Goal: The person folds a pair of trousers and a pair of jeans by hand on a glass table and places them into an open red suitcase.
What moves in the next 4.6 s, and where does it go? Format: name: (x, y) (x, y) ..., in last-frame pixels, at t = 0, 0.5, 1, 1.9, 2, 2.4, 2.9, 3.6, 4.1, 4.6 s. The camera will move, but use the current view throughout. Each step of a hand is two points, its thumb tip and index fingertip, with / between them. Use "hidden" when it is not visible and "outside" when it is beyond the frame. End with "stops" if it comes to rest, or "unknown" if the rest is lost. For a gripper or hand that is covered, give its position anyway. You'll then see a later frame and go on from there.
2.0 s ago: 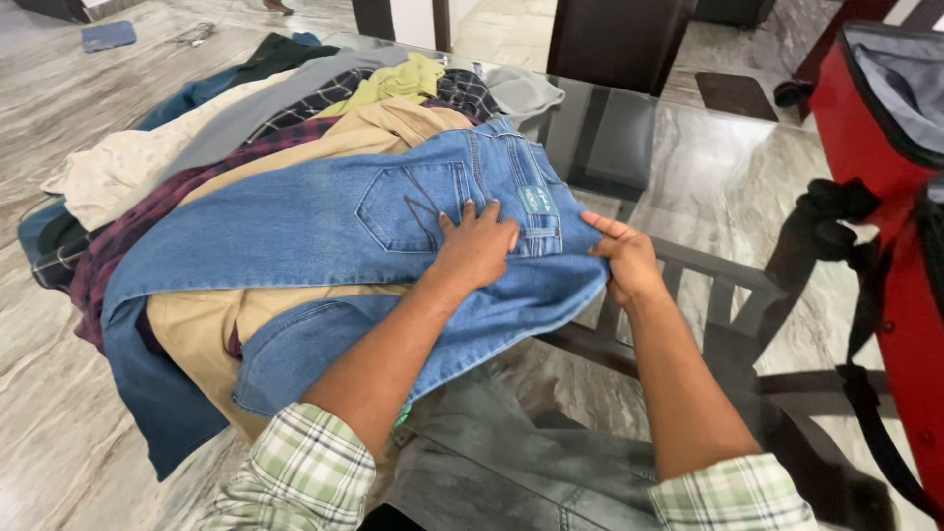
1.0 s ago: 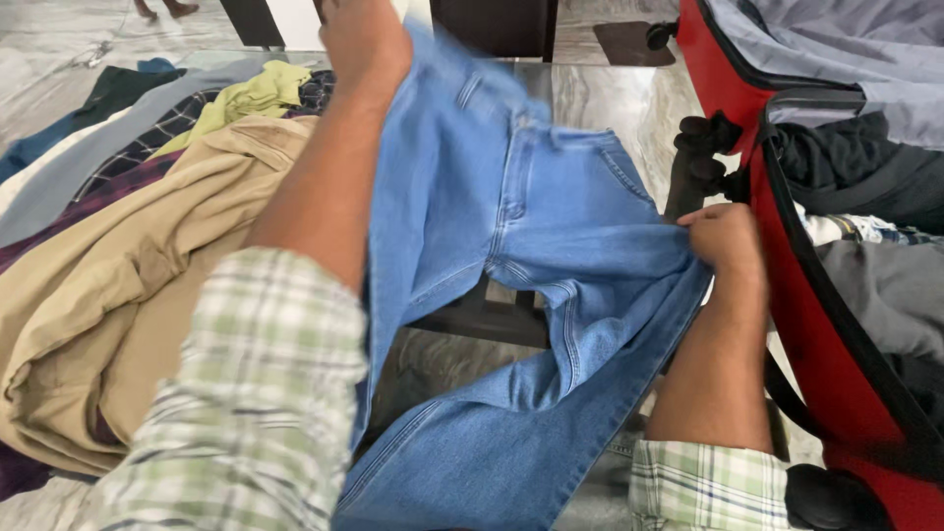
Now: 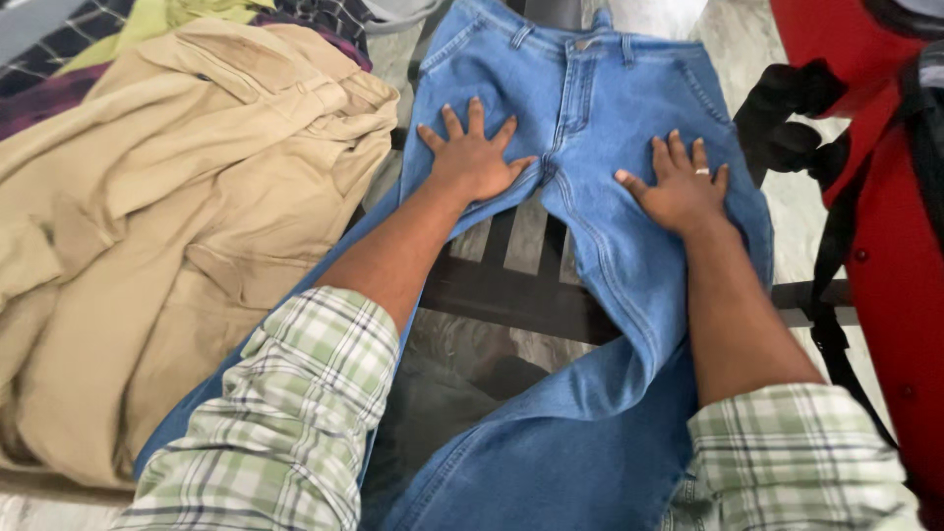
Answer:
blue denim jeans: (597, 221) (632, 161) (628, 149) (649, 180) (653, 180) (640, 219) (511, 64) (493, 95) (616, 171) (617, 220)
left hand: (532, 161)/(510, 119) (552, 82)/(525, 42) unknown
right hand: (618, 178)/(659, 138) (638, 95)/(678, 55) (635, 88)/(676, 54) (656, 97)/(698, 64) (662, 96)/(704, 65) (541, 111)/(556, 97) (517, 117)/(521, 86) (535, 115)/(547, 98) (442, 246)/(426, 213) (450, 252)/(454, 237)

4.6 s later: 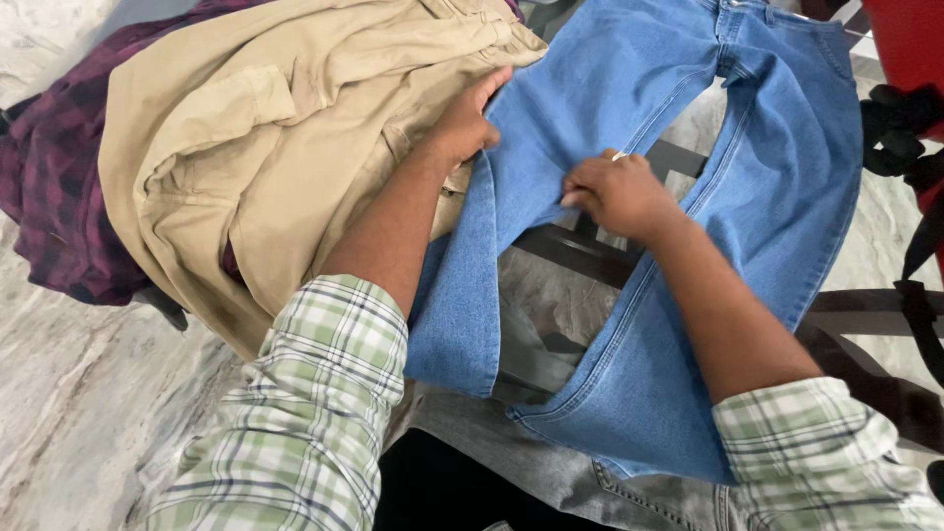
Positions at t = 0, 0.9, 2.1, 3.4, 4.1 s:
blue denim jeans: (737, 199) (710, 215) (684, 223) (749, 194) (770, 240)
left hand: (491, 140)/(513, 76) (460, 176)/(491, 169) (431, 169)/(460, 172) (476, 75)/(489, 110) (391, 201)/(404, 170)
right hand: (571, 202)/(576, 191) (538, 233)/(543, 223) (608, 164)/(637, 114) (572, 275)/(579, 222) (616, 525)/(637, 394)

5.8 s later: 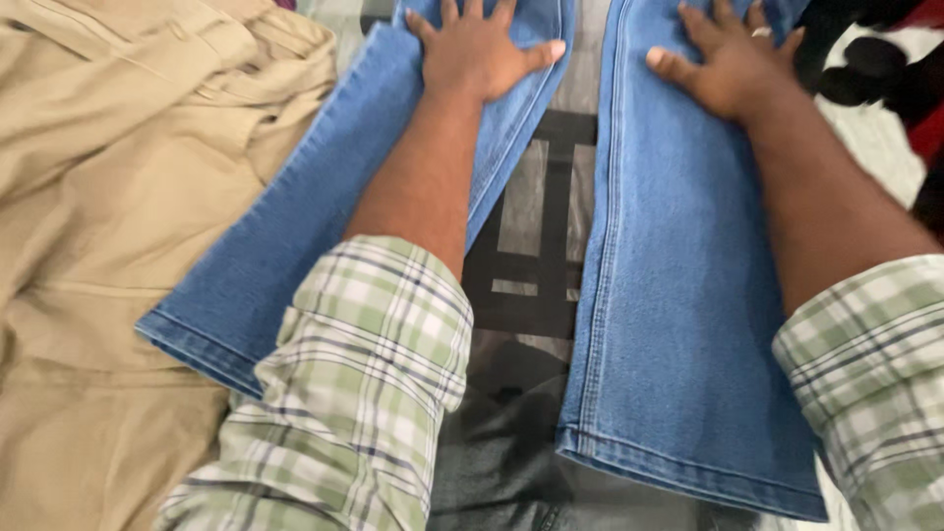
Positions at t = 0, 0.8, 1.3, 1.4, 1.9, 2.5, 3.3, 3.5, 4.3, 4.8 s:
blue denim jeans: (649, 148) (616, 141) (646, 221) (661, 244) (664, 308) (653, 286) (680, 285) (688, 257) (719, 197) (727, 235)
left hand: (557, 55)/outside (491, 157)/(460, 116) (446, 249)/(425, 209) (440, 293)/(410, 237) (294, 398)/(218, 337) (348, 373)/(339, 378) (518, 137)/(418, 91) (516, 121)/(511, 56) unknown
right hand: (650, 61)/(688, 8) (580, 229)/(604, 171) (628, 410)/(646, 322) (629, 478)/(655, 366) outside/(651, 450) (299, 501)/(370, 388) outside/(617, 494) (609, 530)/(646, 511) (792, 475)/(779, 497) (854, 529)/(869, 507)

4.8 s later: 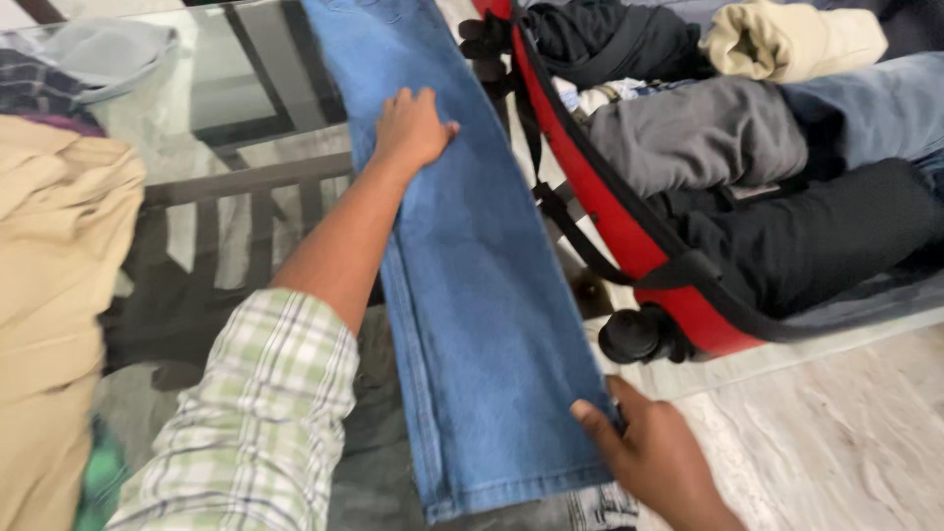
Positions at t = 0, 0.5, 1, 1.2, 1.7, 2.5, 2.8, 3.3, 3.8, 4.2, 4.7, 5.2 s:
blue denim jeans: (465, 221) (468, 250) (460, 267) (469, 227) (443, 190) (432, 185) (446, 223) (425, 211) (421, 192) (393, 177) (363, 232) (344, 236)
left hand: (457, 122)/(431, 93) (411, 212)/(367, 161) (406, 255)/(397, 224) (398, 196)/(395, 170) (374, 131)/(357, 105) (361, 139)/(343, 108) (440, 183)/(400, 157) (405, 153)/(362, 111) (360, 84)/(337, 78) (371, 199)/(320, 155) (367, 339)/(339, 256) (327, 280)/(324, 248)
right hand: (582, 414)/(602, 396) (614, 444)/(593, 420) (623, 479)/(621, 463) (563, 498)/(613, 451) (359, 254)/(391, 231) (372, 225)/(393, 230) (452, 217)/(469, 168) (399, 184)/(436, 136) (400, 138)/(430, 101) (414, 175)/(436, 143) (353, 471)/(364, 426) (315, 499)/(314, 435)

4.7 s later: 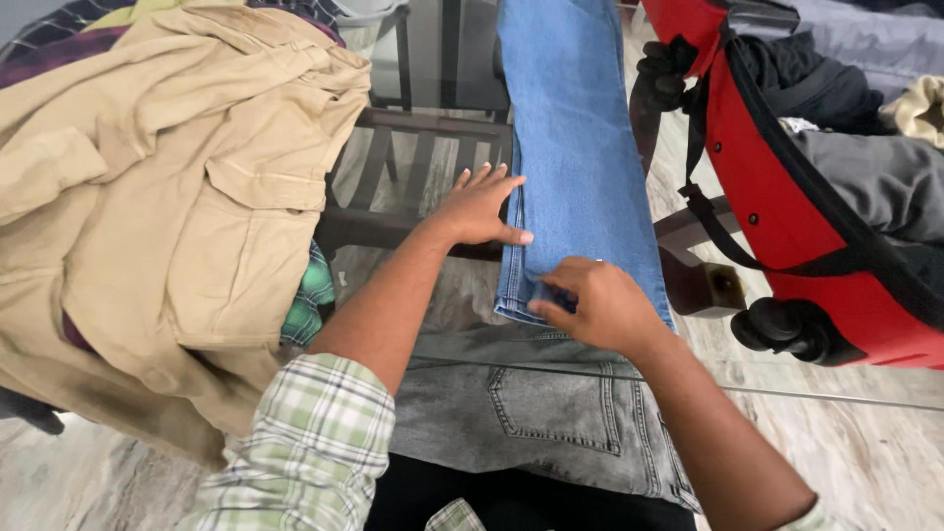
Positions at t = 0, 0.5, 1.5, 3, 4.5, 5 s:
blue denim jeans: (575, 140) (568, 135) (576, 145) (589, 164) (586, 159) (582, 158)
left hand: (528, 243)/(517, 177) (525, 178)/(515, 162) (519, 185)/(510, 164) (521, 344)/(539, 305) (528, 297)/(537, 273) (525, 281)/(530, 264)
right hand: (533, 308)/(543, 284) (498, 321)/(508, 275) (597, 338)/(610, 313) (634, 370)/(627, 328) (648, 320)/(661, 277) (638, 302)/(655, 276)

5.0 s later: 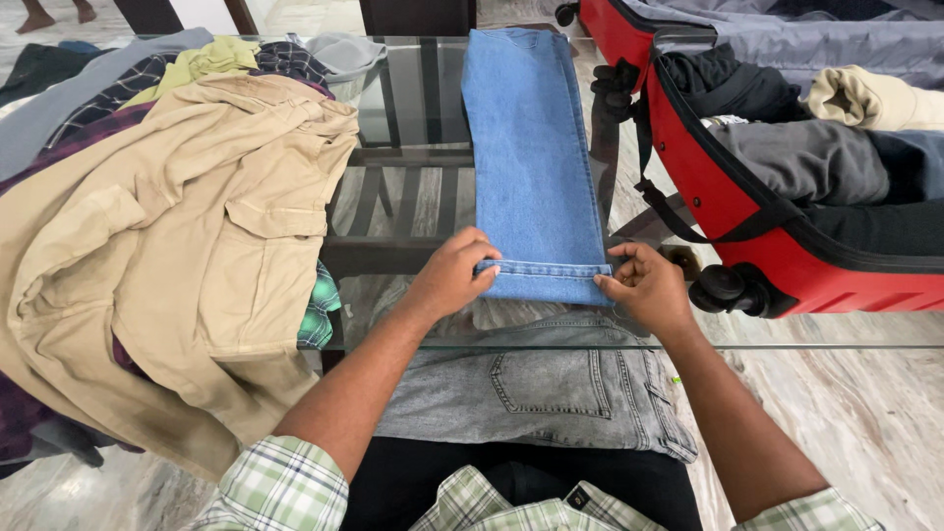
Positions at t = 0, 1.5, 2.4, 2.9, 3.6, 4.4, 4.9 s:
left hand: (496, 270)/(499, 256) (495, 285)/(500, 266) (496, 275)/(488, 258) (495, 276)/(480, 278) (494, 269)/(507, 258) (507, 279)/(509, 258) (505, 269)/(500, 250)
right hand: (599, 280)/(611, 257) (599, 291)/(606, 269) (607, 276)/(613, 259) (610, 267)/(612, 260) (588, 313)/(601, 263) (599, 290)/(601, 267) (609, 274)/(609, 257)

